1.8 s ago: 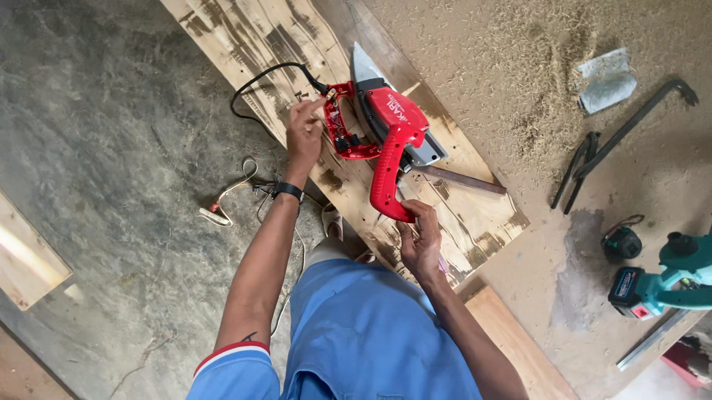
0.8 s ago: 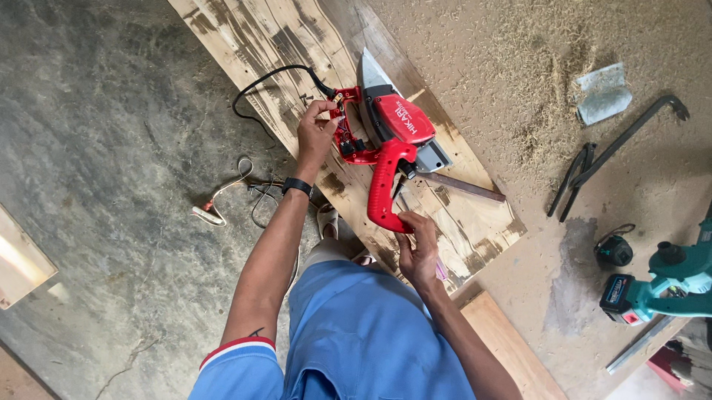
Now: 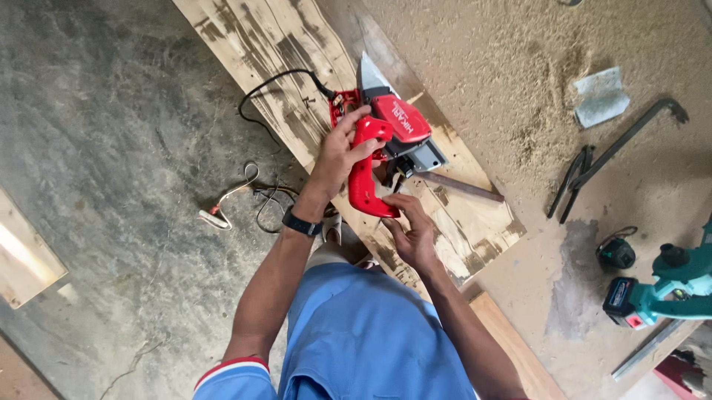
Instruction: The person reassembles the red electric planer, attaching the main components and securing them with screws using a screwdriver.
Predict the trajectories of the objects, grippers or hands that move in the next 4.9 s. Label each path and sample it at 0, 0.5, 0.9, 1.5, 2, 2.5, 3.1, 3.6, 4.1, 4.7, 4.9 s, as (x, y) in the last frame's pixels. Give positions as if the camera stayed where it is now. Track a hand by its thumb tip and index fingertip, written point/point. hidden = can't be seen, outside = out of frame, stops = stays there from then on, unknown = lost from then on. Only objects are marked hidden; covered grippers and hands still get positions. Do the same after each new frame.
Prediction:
red plastic handle cover: (362, 171) (333, 152) (325, 131) (335, 125) stops
left hand: (376, 144)/(367, 108) (348, 151)/(334, 138) (351, 141)/(328, 128) (347, 133)/(318, 108) (349, 134)/(324, 112) (332, 121)/(322, 111) (334, 106)/(324, 95) (330, 109)/(336, 118) (329, 113)/(330, 125) (348, 125)/(323, 109) (344, 126)/(328, 118)
right hand: (383, 218)/(386, 200) (359, 194)/(356, 184) (350, 175)/(343, 163) (357, 165)/(356, 150) (362, 166)/(362, 148) (356, 163)/(356, 148) (355, 163)/(353, 151) (365, 168)/(356, 152) (372, 183)/(367, 159) (370, 157)/(357, 170) (372, 154)/(354, 170)

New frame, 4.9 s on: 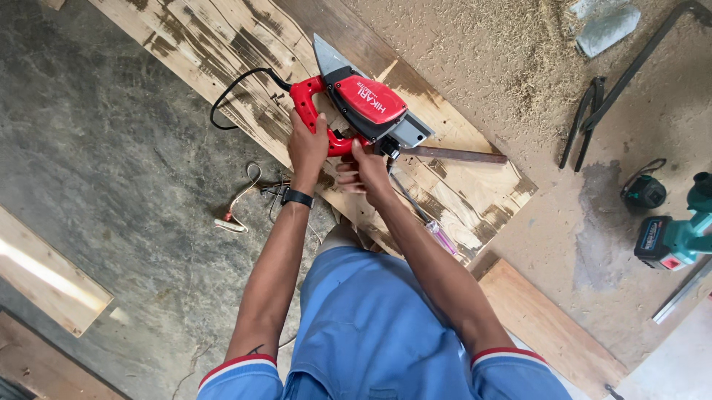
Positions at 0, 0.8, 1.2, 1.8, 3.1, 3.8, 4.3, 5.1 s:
red plastic handle cover: (313, 118) (343, 83) (406, 72) (466, 94) (276, 203) (263, 110) stops
left hand: (319, 116)/(302, 110) (306, 85)/(323, 82) (408, 104)/(409, 101) (447, 153)/(447, 132) (282, 228)/(274, 222) (278, 128)/(267, 131) (323, 148)/(325, 140) (331, 145)/(331, 143)
right hand: (353, 140)/(340, 160) (375, 125)/(378, 92) (410, 125)/(431, 84) (459, 173)/(478, 130) (467, 215)/(472, 215) (344, 141)/(343, 137) (342, 136)/(340, 135) (347, 136)/(342, 133)

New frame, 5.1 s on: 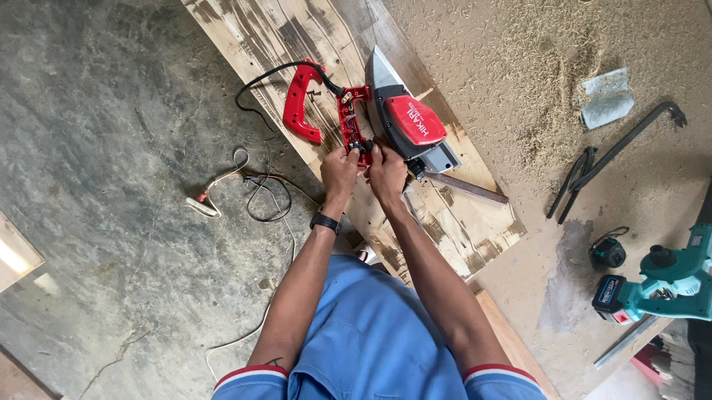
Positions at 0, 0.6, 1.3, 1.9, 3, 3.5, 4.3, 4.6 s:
left hand: (358, 151)/(356, 149) (356, 149)/(355, 152) (357, 148)/(358, 146) (354, 147)/(356, 148) (350, 168)/(330, 138) (351, 158)/(347, 139) (359, 153)/(354, 144) (358, 152)/(351, 141)
right hand: (377, 146)/(371, 142) (370, 161)/(368, 140) (374, 175)/(371, 143) (369, 177)/(372, 142) (376, 135)/(373, 134) (373, 139)/(371, 137) (369, 145)/(368, 140) (371, 145)/(372, 139)

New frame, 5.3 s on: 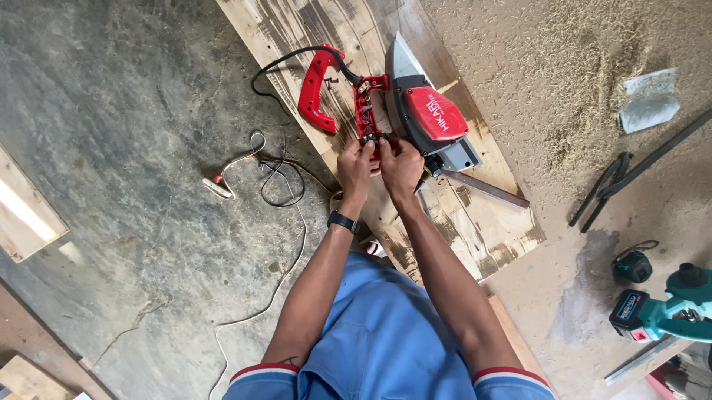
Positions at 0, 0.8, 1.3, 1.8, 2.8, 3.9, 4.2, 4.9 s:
left hand: (372, 142)/(374, 143) (370, 142)/(371, 140) (367, 155)/(358, 137) (369, 153)/(359, 143) (360, 136)/(358, 138) (369, 142)/(363, 131) (366, 133)/(364, 130) (376, 145)/(373, 135)
right hand: (383, 141)/(387, 138) (387, 137)/(384, 137) (389, 137)/(377, 149) (384, 139)/(381, 146) (390, 130)/(387, 142) (386, 138)/(383, 132) (388, 138)/(383, 137) (394, 152)/(393, 140)

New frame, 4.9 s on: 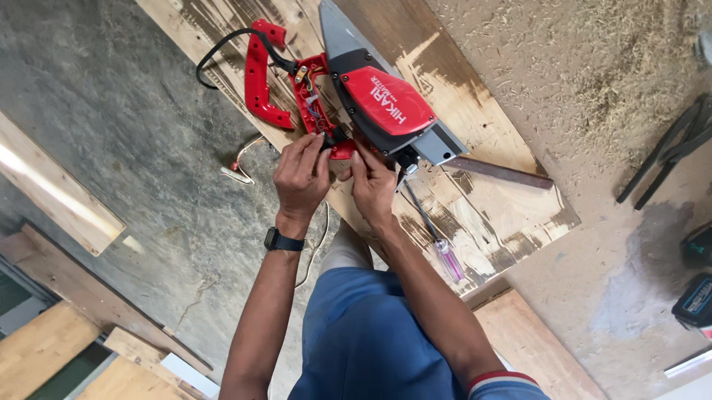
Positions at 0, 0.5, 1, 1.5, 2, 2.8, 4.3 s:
left hand: (329, 149)/(323, 137) (326, 149)/(328, 140) (328, 154)/(325, 139) (323, 156)/(328, 146) (323, 154)/(331, 147) (323, 151)/(324, 133) (328, 157)/(322, 155)
right hand: (354, 153)/(351, 138) (371, 207)/(372, 185) (371, 209)/(367, 190) (364, 213)/(360, 190) (355, 212)/(350, 192) (351, 213)/(347, 191) (344, 140)/(341, 131)

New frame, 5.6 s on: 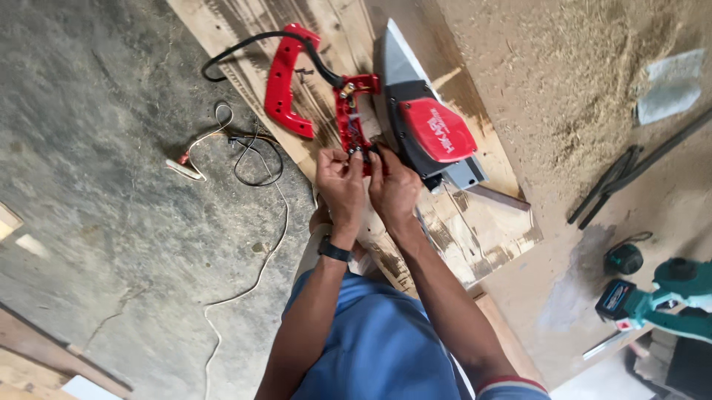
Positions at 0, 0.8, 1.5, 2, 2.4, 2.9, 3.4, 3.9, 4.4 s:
red plastic handle cover: (279, 81) (279, 81) (279, 81) (281, 79) (278, 78) (267, 113) (351, 133) (356, 134) (348, 129)
screwdriver with purple handle: (439, 254) (439, 254) (439, 254) (439, 254) (437, 257) (434, 249) (430, 244) stops
left hand: (358, 153)/(345, 156) (352, 148)/(339, 151) (351, 148)/(332, 144) (300, 99)/(245, 68) (286, 99)/(264, 85) (290, 139)/(264, 131) (371, 155)/(346, 141) (378, 156)/(354, 140) (334, 124)/(318, 115)
right hand: (375, 154)/(376, 147) (382, 180)/(385, 147) (420, 251)/(431, 230) (442, 282)/(460, 263) (441, 286)/(459, 265) (429, 274)/(441, 249) (429, 273)/(440, 250) (435, 270)/(441, 246) (433, 268)/(438, 245)

